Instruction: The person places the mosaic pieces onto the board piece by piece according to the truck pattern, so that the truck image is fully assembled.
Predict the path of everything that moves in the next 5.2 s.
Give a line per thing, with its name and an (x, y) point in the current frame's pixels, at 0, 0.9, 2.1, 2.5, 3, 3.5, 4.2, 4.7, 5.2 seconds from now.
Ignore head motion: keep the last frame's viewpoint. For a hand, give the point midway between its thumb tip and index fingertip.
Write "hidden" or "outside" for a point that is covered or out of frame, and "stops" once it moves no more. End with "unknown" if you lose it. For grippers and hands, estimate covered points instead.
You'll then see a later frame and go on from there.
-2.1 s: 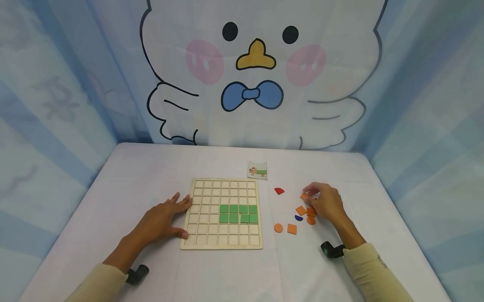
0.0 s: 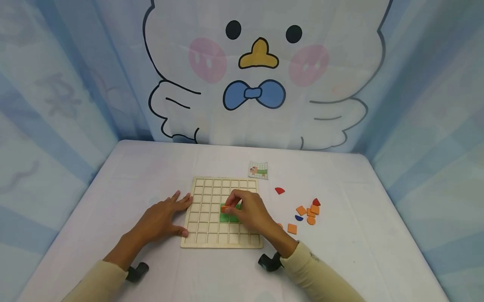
orange square tile: (225, 210) (214, 217) stops
orange square tile: (301, 211) (301, 211) (301, 211) (302, 210) (302, 210) (301, 210) (285, 205) (264, 205) (240, 206)
right hand: (227, 208) (216, 215) (261, 205) (287, 205) (302, 208) (300, 209) (287, 204) (266, 203) (242, 205)

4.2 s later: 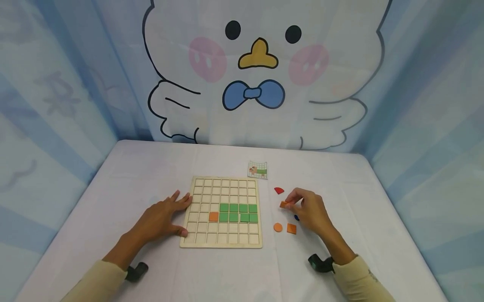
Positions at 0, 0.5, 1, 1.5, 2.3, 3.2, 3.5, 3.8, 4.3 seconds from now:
orange square tile: (284, 205) (263, 205) (239, 206) (219, 208) (214, 208) stops
right hand: (287, 204) (265, 203) (241, 205) (221, 206) (217, 206) (241, 209) (265, 208) (292, 205) (312, 206)

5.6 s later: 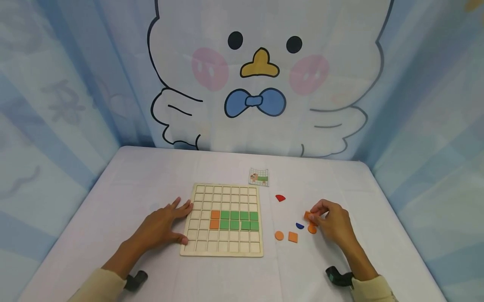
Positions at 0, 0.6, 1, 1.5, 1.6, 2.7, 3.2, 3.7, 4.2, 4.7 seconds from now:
orange square tile: (309, 216) (294, 207) (280, 199) (264, 194) (261, 193) (229, 186) (213, 190) (214, 200) (216, 205) (217, 206)
right hand: (311, 213) (297, 204) (283, 197) (266, 191) (264, 190) (232, 184) (215, 187) (218, 196) (220, 203) (232, 197)

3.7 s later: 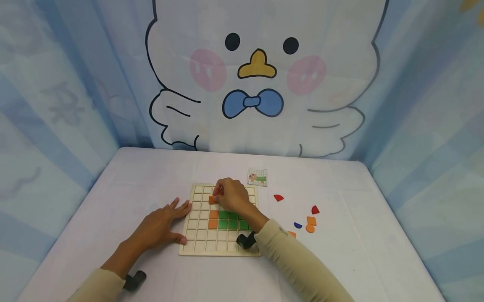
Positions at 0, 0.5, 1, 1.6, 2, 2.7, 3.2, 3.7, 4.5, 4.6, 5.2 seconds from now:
red quarter-circle tile: (278, 197) (278, 197) (278, 197) (278, 197) (278, 197) (275, 197) (260, 198) (240, 199) (211, 202) (208, 203) (204, 206)
right hand: (216, 196) (218, 203) (230, 197) (261, 194) (275, 193) (276, 198) (262, 196) (243, 198) (215, 201) (212, 201) (207, 203)

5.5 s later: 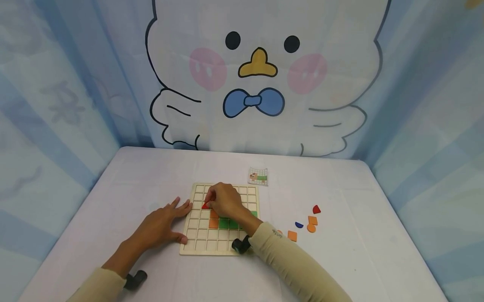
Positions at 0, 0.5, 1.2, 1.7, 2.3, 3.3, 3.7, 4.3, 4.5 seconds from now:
red quarter-circle tile: (316, 209) (316, 209) (316, 209) (316, 209) hidden (316, 207) (317, 207) (300, 202) (292, 198)
right hand: (209, 203) (213, 202) (236, 205) (257, 205) (290, 205) (314, 209) (317, 209) (300, 202) (293, 196)

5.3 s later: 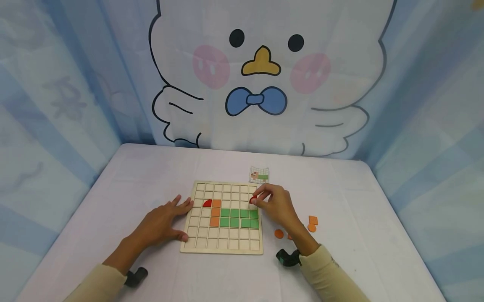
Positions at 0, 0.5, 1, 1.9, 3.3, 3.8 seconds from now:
red quarter-circle tile: (253, 200) (228, 203) (205, 208) (195, 212) stops
right hand: (253, 198) (229, 202) (210, 208) (198, 208) (239, 200) (264, 204)

